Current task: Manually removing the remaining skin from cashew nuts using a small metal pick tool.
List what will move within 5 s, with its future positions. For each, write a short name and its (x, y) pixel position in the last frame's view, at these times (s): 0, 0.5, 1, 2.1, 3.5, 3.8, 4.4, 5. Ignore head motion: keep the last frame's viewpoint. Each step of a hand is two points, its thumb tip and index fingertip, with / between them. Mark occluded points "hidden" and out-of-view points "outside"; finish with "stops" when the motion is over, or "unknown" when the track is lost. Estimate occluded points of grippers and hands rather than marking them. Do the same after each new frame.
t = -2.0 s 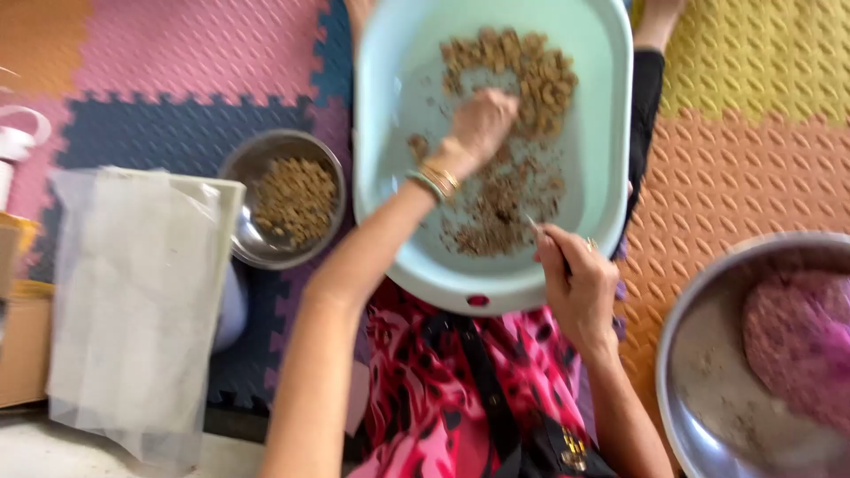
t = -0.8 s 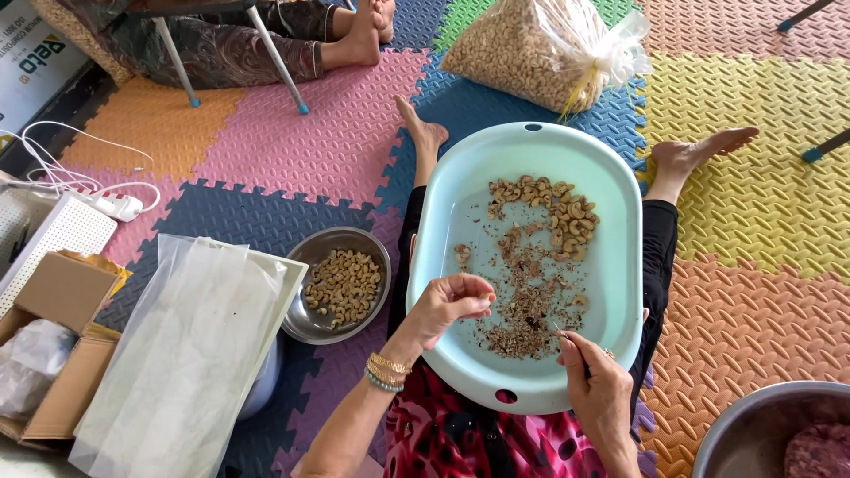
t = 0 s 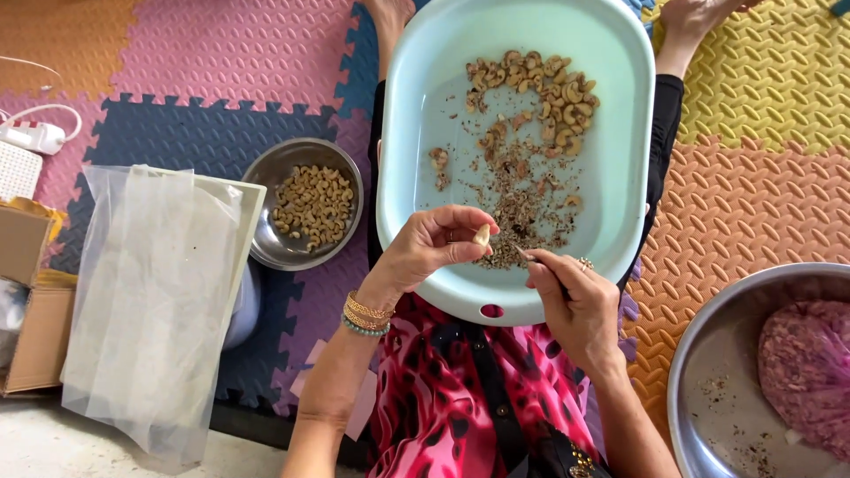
small metal pick knife: (534, 260) (534, 254) (517, 247) (531, 232) (526, 238) (530, 238) (534, 238) (528, 242)
cashew nut: (482, 235) (474, 223) (486, 220) (500, 219) stops
left hand: (481, 251)/(486, 219) (469, 232)/(481, 210) (484, 239)/(481, 205) (497, 225)/(497, 204) (500, 227)/(498, 200) (497, 228)/(494, 209) (499, 226)/(501, 203) (503, 229)/(501, 205)
right hand: (536, 267)/(526, 256) (534, 259)/(524, 249) (521, 253)/(512, 240) (536, 239)/(529, 227) (532, 245)/(526, 231) (535, 244)/(529, 232) (539, 246)/(533, 232) (532, 247)/(527, 233)

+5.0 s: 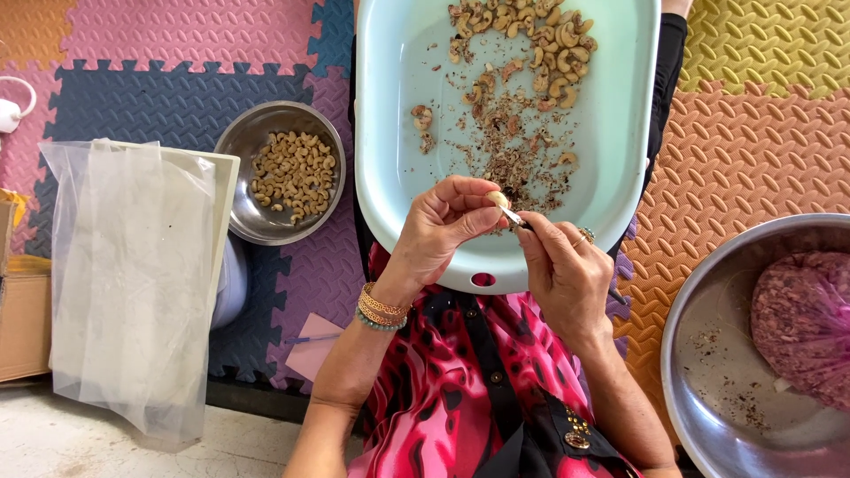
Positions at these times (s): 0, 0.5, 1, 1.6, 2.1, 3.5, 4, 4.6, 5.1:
small metal pick knife: (523, 224) (536, 213) (528, 221) (532, 214) (528, 220) (540, 217) (536, 217) (523, 220) (531, 210)
cashew nut: (498, 199) (508, 209) (507, 204) (510, 212) (507, 211) (508, 211) (506, 205) (503, 204) (500, 196)
left hand: (497, 211)/(494, 185) (504, 221)/(503, 193) (500, 220)/(499, 194) (497, 222)/(501, 200) (497, 223)/(496, 205) (509, 223)/(507, 197) (509, 221)/(498, 189) (503, 220)/(485, 186) (492, 206)/(487, 186)
right hand: (527, 229)/(522, 214) (542, 220)/(535, 207) (532, 225)/(526, 212) (540, 217)/(535, 202) (534, 223)/(530, 211) (525, 222)/(526, 219) (536, 217)/(524, 203) (530, 226)/(521, 209) (534, 218)/(525, 203)

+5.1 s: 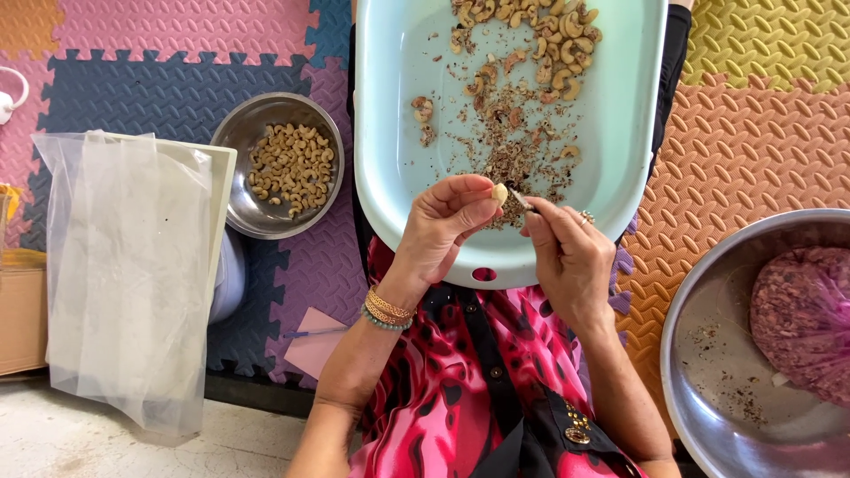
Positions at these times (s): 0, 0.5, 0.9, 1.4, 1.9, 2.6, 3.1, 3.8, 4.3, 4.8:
small metal pick knife: (530, 207) (531, 205) (517, 199) (513, 205) (509, 201) (510, 204) (509, 206) (522, 216) (575, 208) (582, 203)
cashew nut: (499, 193) (469, 182) hidden hidden hidden hidden hidden hidden hidden hidden
left hand: (491, 204)/(486, 182) (455, 187)/(455, 173) (300, 154)/(270, 129) (522, 50)/(527, 41) (450, 97)/(455, 76) (542, 104)/(547, 113) (530, 41)/(527, 50) (511, 77)/(521, 58) (509, 114)/(521, 121) (535, 151)/(556, 156)
right hand: (533, 215)/(524, 200) (536, 215)/(527, 199) (520, 207)/(516, 195) (519, 211)/(524, 198) (514, 208)/(521, 195) (516, 208)/(522, 196) (517, 212)/(522, 201) (535, 223)/(531, 213) (578, 220)/(572, 206) (589, 213)/(580, 201)

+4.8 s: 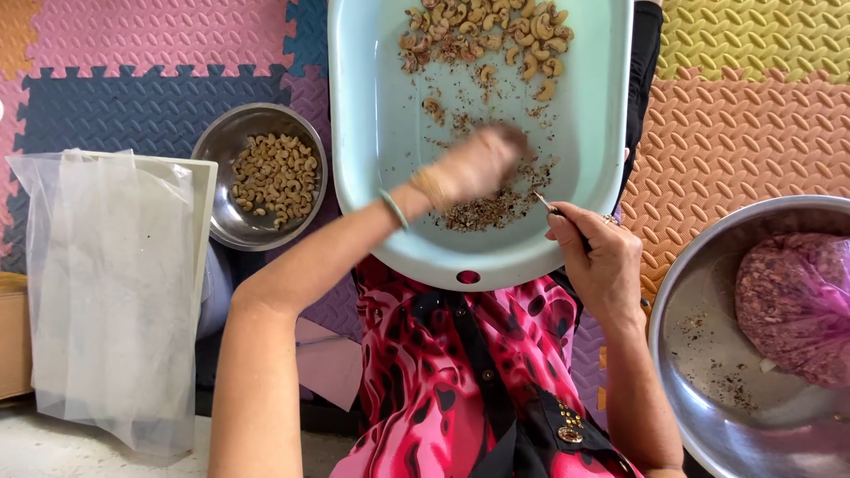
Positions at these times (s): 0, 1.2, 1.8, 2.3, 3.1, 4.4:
small metal pick knife: (552, 210) (556, 206) (536, 190) (522, 198) (517, 205) (532, 209)
cashew nut: hidden hidden (505, 161) (502, 176) (286, 174) hidden
left hand: (509, 158)/(530, 162) (518, 84)/(540, 72) (489, 159)/(504, 142) (484, 177)/(498, 159) (293, 183)/(267, 154) (524, 82)/(525, 71)
right hand: (559, 219)/(551, 208) (557, 217)/(555, 201) (542, 197)/(530, 186) (529, 206)/(518, 193) (523, 214)/(516, 200) (532, 220)/(533, 202)

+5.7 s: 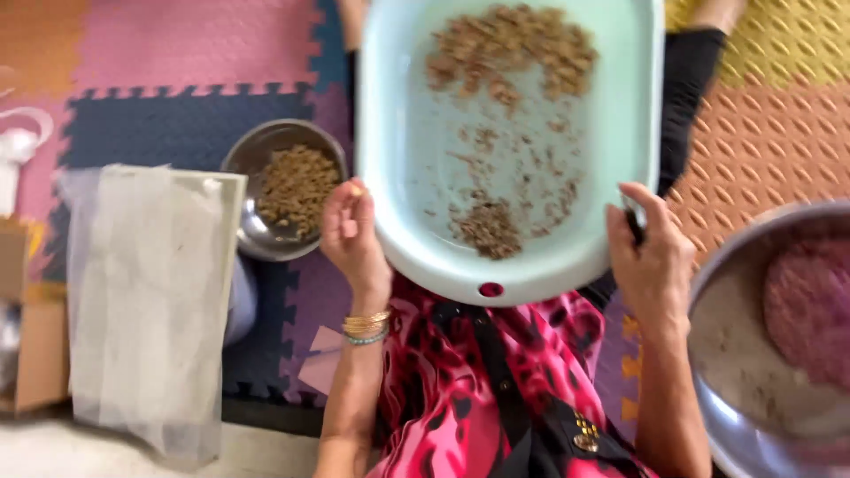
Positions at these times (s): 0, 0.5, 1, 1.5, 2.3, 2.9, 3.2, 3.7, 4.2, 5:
small metal pick knife: (635, 223) (534, 240) (490, 240) (502, 227) (498, 228) (496, 226) (505, 216) (498, 230) (507, 226) (506, 228)
light blue plastic basin: (509, 130) (466, 136) stops
cashew nut: (353, 191) (427, 212) (461, 228) (475, 210) (481, 208) (479, 209) (485, 219) stops
left hand: (370, 188)/(354, 179) (435, 234)/(422, 200) (457, 235)/(456, 212) (462, 219)/(462, 207) (474, 225)/(472, 200) (473, 226)/(471, 203) (480, 235)/(476, 212) (472, 229)/(470, 208) (471, 226)/(474, 207) (483, 232)/(476, 205)
right hand: (615, 221)/(625, 190) (530, 254)/(517, 215) (490, 245)/(475, 231) (508, 232)/(494, 211) (509, 235)/(497, 213) (509, 231)/(501, 211) (517, 222)/(505, 205) (511, 237)/(501, 216) stops

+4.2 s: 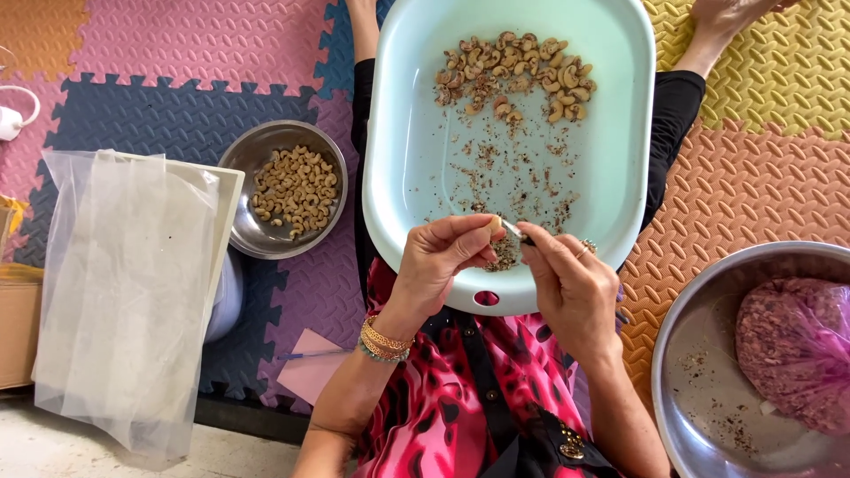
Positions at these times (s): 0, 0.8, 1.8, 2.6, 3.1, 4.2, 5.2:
left hand: (484, 234)/(488, 215) (496, 240)/(491, 213) (500, 250)/(496, 223) (485, 230)/(491, 209) stops

